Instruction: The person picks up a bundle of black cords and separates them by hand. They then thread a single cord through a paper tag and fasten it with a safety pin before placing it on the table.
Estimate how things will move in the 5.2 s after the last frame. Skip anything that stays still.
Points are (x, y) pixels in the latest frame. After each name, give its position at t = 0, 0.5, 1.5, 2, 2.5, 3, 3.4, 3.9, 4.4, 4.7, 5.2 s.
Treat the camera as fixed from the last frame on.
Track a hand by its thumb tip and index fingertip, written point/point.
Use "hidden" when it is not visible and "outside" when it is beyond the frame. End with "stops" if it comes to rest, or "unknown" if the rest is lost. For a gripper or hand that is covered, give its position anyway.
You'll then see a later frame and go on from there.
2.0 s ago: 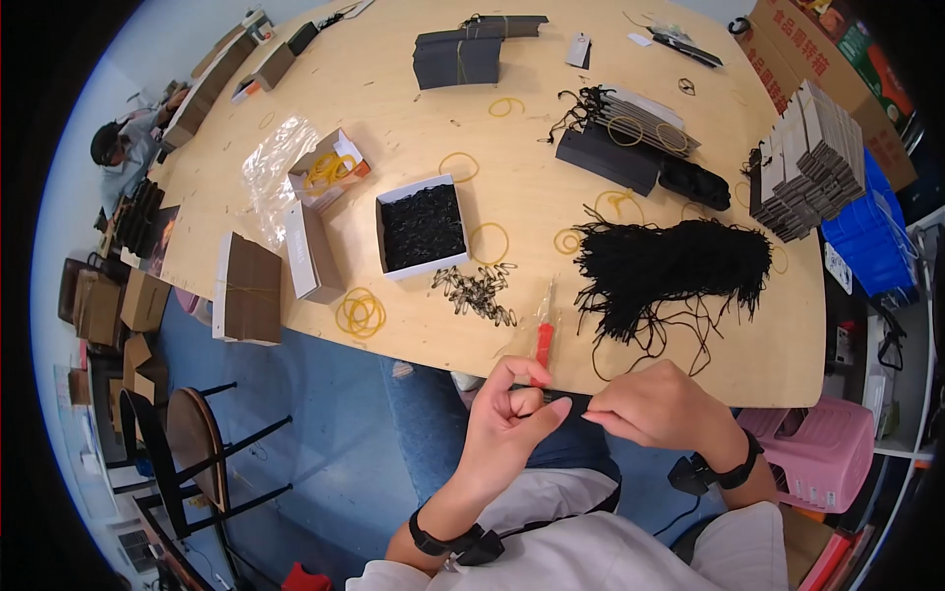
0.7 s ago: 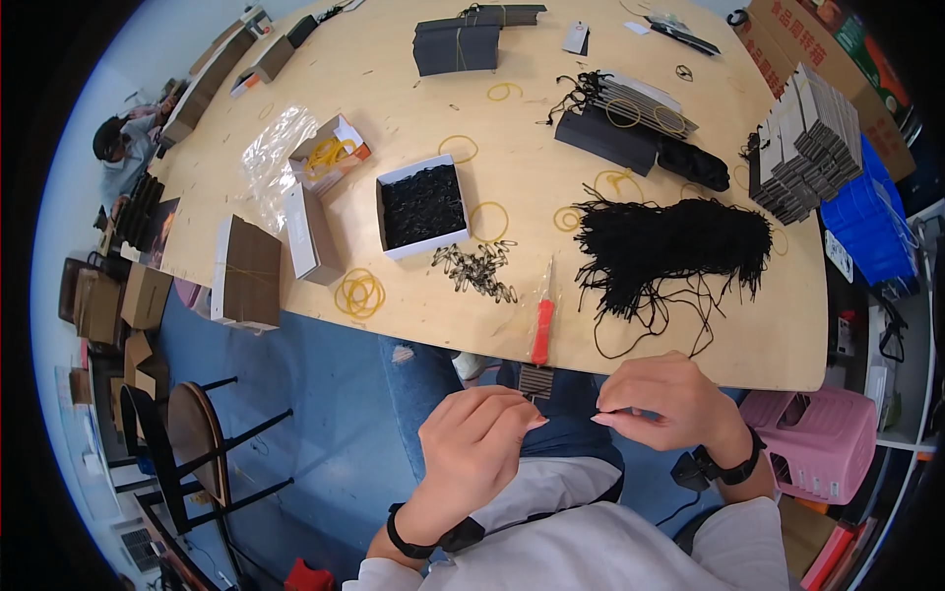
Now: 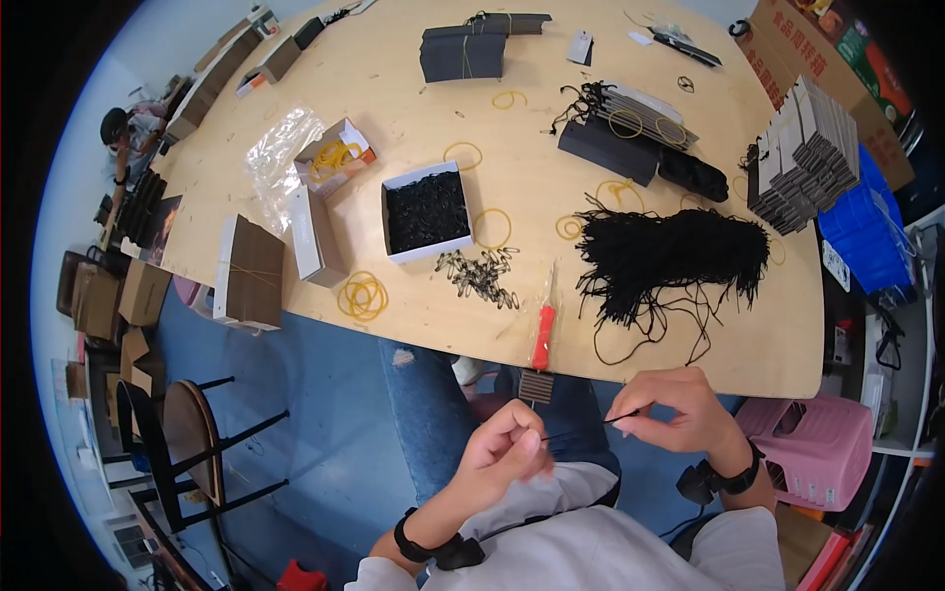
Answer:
black cord: (583, 426) (559, 440) (563, 410) (541, 443) (530, 438) (571, 475) (576, 484) (499, 429) (488, 420) (478, 421) (506, 383)
gray paper tag: hidden hidden hidden hidden hidden hidden hidden (571, 454) (584, 444) (578, 443) (620, 398)
left hand: (530, 436)/(535, 443) (512, 441)/(514, 439) (524, 406)/(526, 399) (525, 425)/(525, 418) (515, 436)/(516, 437) (549, 481)/(557, 475) (539, 482)/(548, 469) (455, 393)/(452, 368) (419, 379)/(422, 366) (406, 375)/(408, 363) (440, 371)/(444, 361)
right hand: (621, 425)/(620, 416) (611, 441)/(618, 437) (585, 415)/(590, 412) (588, 428)/(584, 421) (540, 446)/(539, 430) (550, 468)/(554, 445) (539, 486)/(534, 451) (574, 475)/(573, 432) (585, 465)/(586, 418) (587, 462)/(589, 421) (642, 415)/(638, 390)

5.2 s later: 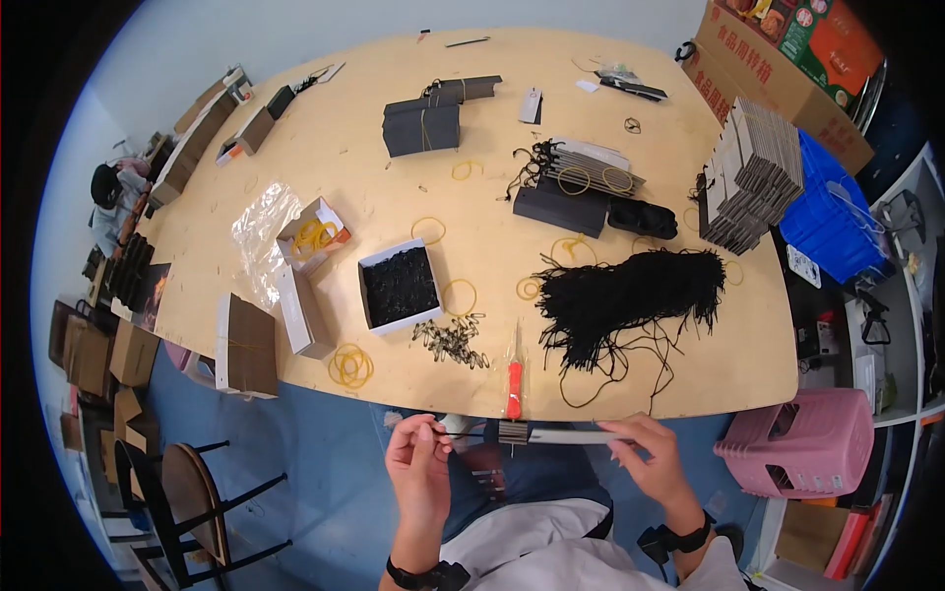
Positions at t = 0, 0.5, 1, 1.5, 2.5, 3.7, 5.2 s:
black cord: (472, 433) (591, 376) (726, 310) (755, 273) (764, 304) (756, 303) (756, 303)
gray paper tag: (573, 436) (680, 384) (776, 340) (797, 318) (778, 349) (774, 356) (774, 356)
black cord: (573, 405) (573, 405) (573, 405) (573, 405) (573, 405) (636, 416) (552, 392)
left hand: (424, 427)/(426, 418) (482, 423)/(476, 400) (473, 415)/(471, 397) (479, 415)/(474, 398) (475, 414)/(477, 402) (476, 414)/(483, 403) (484, 356)/(482, 345)
right hand: (612, 447)/(604, 425) (702, 394)/(705, 383) (784, 366)/(787, 363) (805, 347)/(807, 343) (768, 369)/(775, 363) (630, 402)/(635, 401) (547, 393)/(553, 388)

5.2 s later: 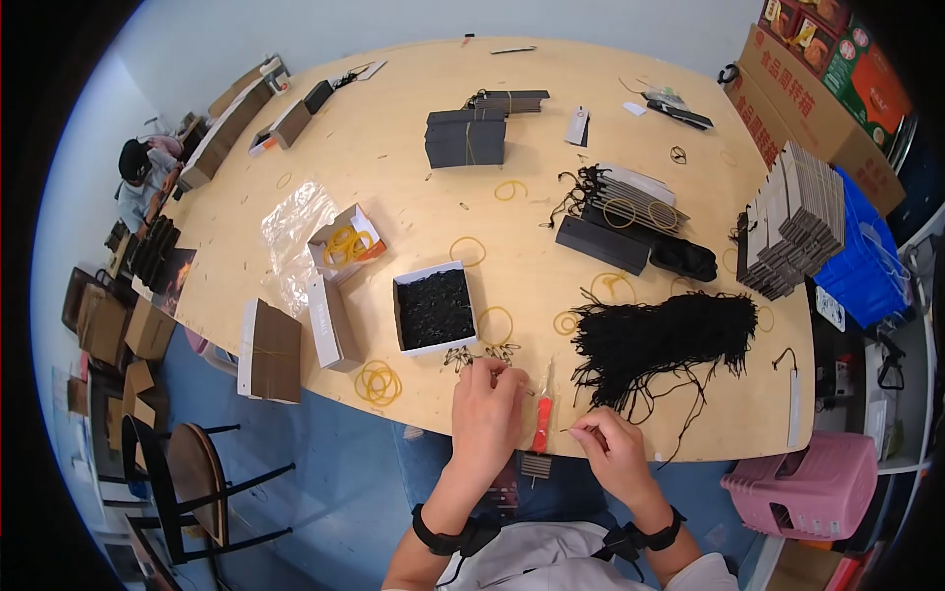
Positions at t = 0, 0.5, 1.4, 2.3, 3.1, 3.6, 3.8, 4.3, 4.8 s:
black cord: (579, 430) (559, 424) (557, 443) (595, 431) (588, 441) (589, 448) (588, 453) (592, 457) (589, 508)
small safety pin: hidden (543, 412) (553, 440) hidden hidden hidden hidden hidden hidden
left hand: (517, 390)/(516, 380) (532, 416)/(531, 409) (554, 434)/(548, 429) (591, 481)/(589, 477) (583, 482)/(584, 476) (573, 463)/(574, 456) (577, 471)/(578, 461) (590, 490)/(592, 483) (588, 514)/(585, 510)
right hand: (575, 432)/(582, 428) (567, 425)/(571, 410) (566, 426)/(564, 422) (625, 407)/(618, 385) (609, 467)/(611, 442) (597, 487)/(603, 479) (586, 476)/(594, 469) (590, 498)/(602, 479) (596, 513)/(593, 503)

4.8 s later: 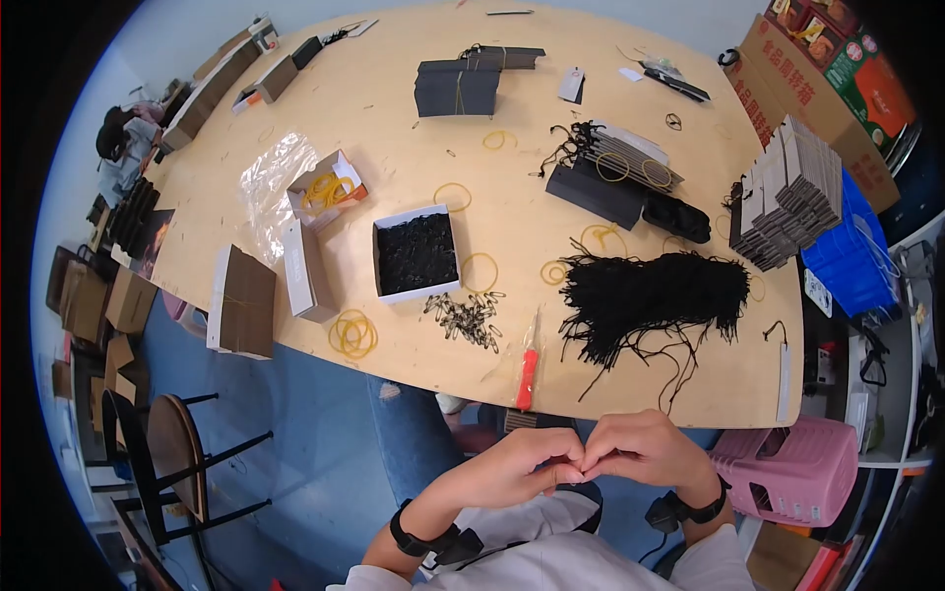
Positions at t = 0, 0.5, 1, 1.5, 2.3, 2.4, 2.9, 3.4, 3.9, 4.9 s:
black cord: (580, 471) (581, 434) (574, 422) (573, 442) (554, 446) (556, 441) (561, 444) (563, 448) (566, 450) (573, 421)
small safety pin: hidden hidden hidden (576, 447) (554, 444) (556, 443) (560, 448) (564, 454) (567, 451) hidden
left hand: (580, 477)/(576, 473) (569, 434)/(568, 431) (564, 431)/(568, 418) (565, 448)/(567, 443) (545, 432)/(556, 436) (546, 431)/(555, 434) (557, 450)/(564, 445) (554, 451)/(565, 451) (556, 448)/(567, 448) (567, 431)/(568, 418)
right hand: (589, 477)/(585, 464) (593, 439)/(599, 432) (585, 431)/(593, 426) (578, 436)/(576, 432) (563, 438)/(571, 431) (563, 438)/(571, 429) (572, 444)/(580, 430) (573, 450)/(572, 432) (577, 446)/(579, 435) (588, 420)/(591, 418)

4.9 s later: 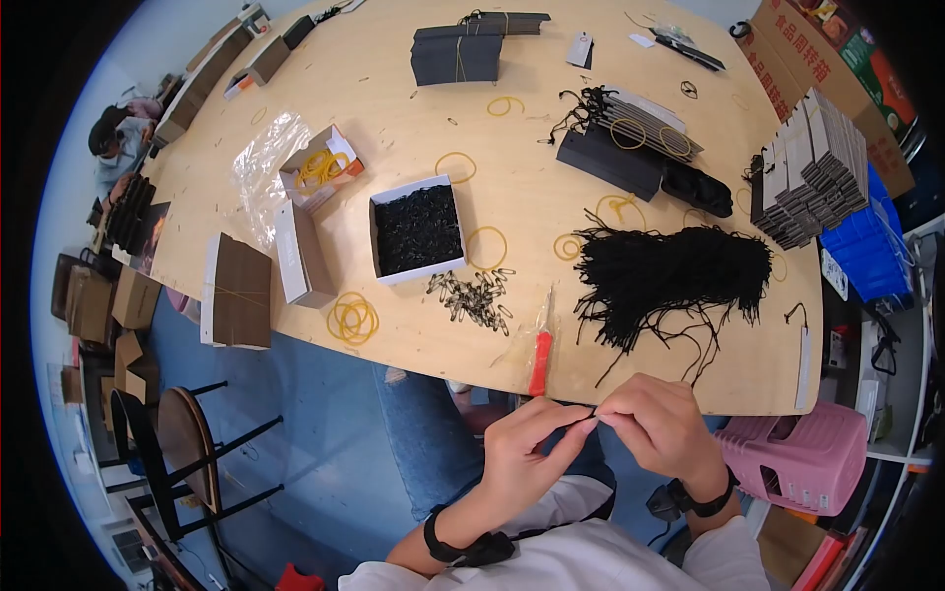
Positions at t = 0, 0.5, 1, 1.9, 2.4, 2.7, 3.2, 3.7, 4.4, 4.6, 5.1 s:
black cord: (591, 414) (587, 416) (579, 412) (569, 407) (572, 409) (565, 408) (564, 410) (566, 410) (572, 417) (569, 415) (576, 431)
left hand: (584, 423)/(585, 409) (579, 427)/(581, 421) (573, 418)/(573, 410) (565, 416)/(564, 409) (566, 421)/(572, 408) (561, 416)/(568, 406) (567, 415)/(570, 408) (566, 415)/(567, 410) (564, 422)/(568, 416) (564, 422)/(570, 417) (571, 434)/(552, 412)
right hand: (607, 413)/(611, 411) (600, 423)/(604, 415) (593, 419)/(592, 404) (589, 414)/(590, 405) (586, 414)/(590, 402) (587, 415)/(585, 400) (588, 417)/(588, 399) (597, 413)/(594, 402) (595, 420)/(594, 408) (583, 435)/(581, 408) (591, 440)/(600, 430)

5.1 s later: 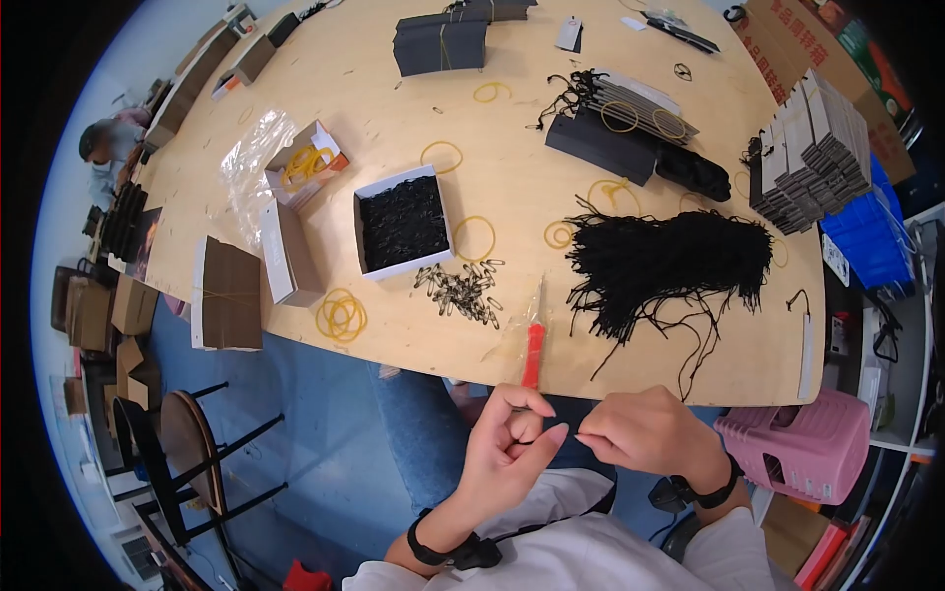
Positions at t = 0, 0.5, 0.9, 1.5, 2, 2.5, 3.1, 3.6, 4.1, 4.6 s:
black cord: (569, 428) (558, 440) (575, 436) (579, 421) (565, 437) (536, 451) hidden hidden (565, 420) (792, 310)
gray paper tag: hidden hidden hidden hidden hidden hidden hidden hidden (693, 411) (812, 343)
left hand: (563, 431)/(543, 409) (519, 452)/(525, 444) (508, 446)/(510, 436) (507, 426)/(509, 418) (509, 435)/(512, 435) (513, 446)/(510, 444) (547, 489)/(553, 482) (520, 470)/(526, 465) (544, 434)/(540, 415) (522, 428)/(525, 409)
right hand: (585, 437)/(594, 427) (601, 455)/(587, 430) (632, 439)/(636, 428) (635, 425)/(640, 422) (612, 431)/(612, 428) (562, 457)/(564, 449) (554, 475)/(557, 452) (563, 512)/(538, 476) (691, 441)/(709, 407) (803, 355)/(826, 340)

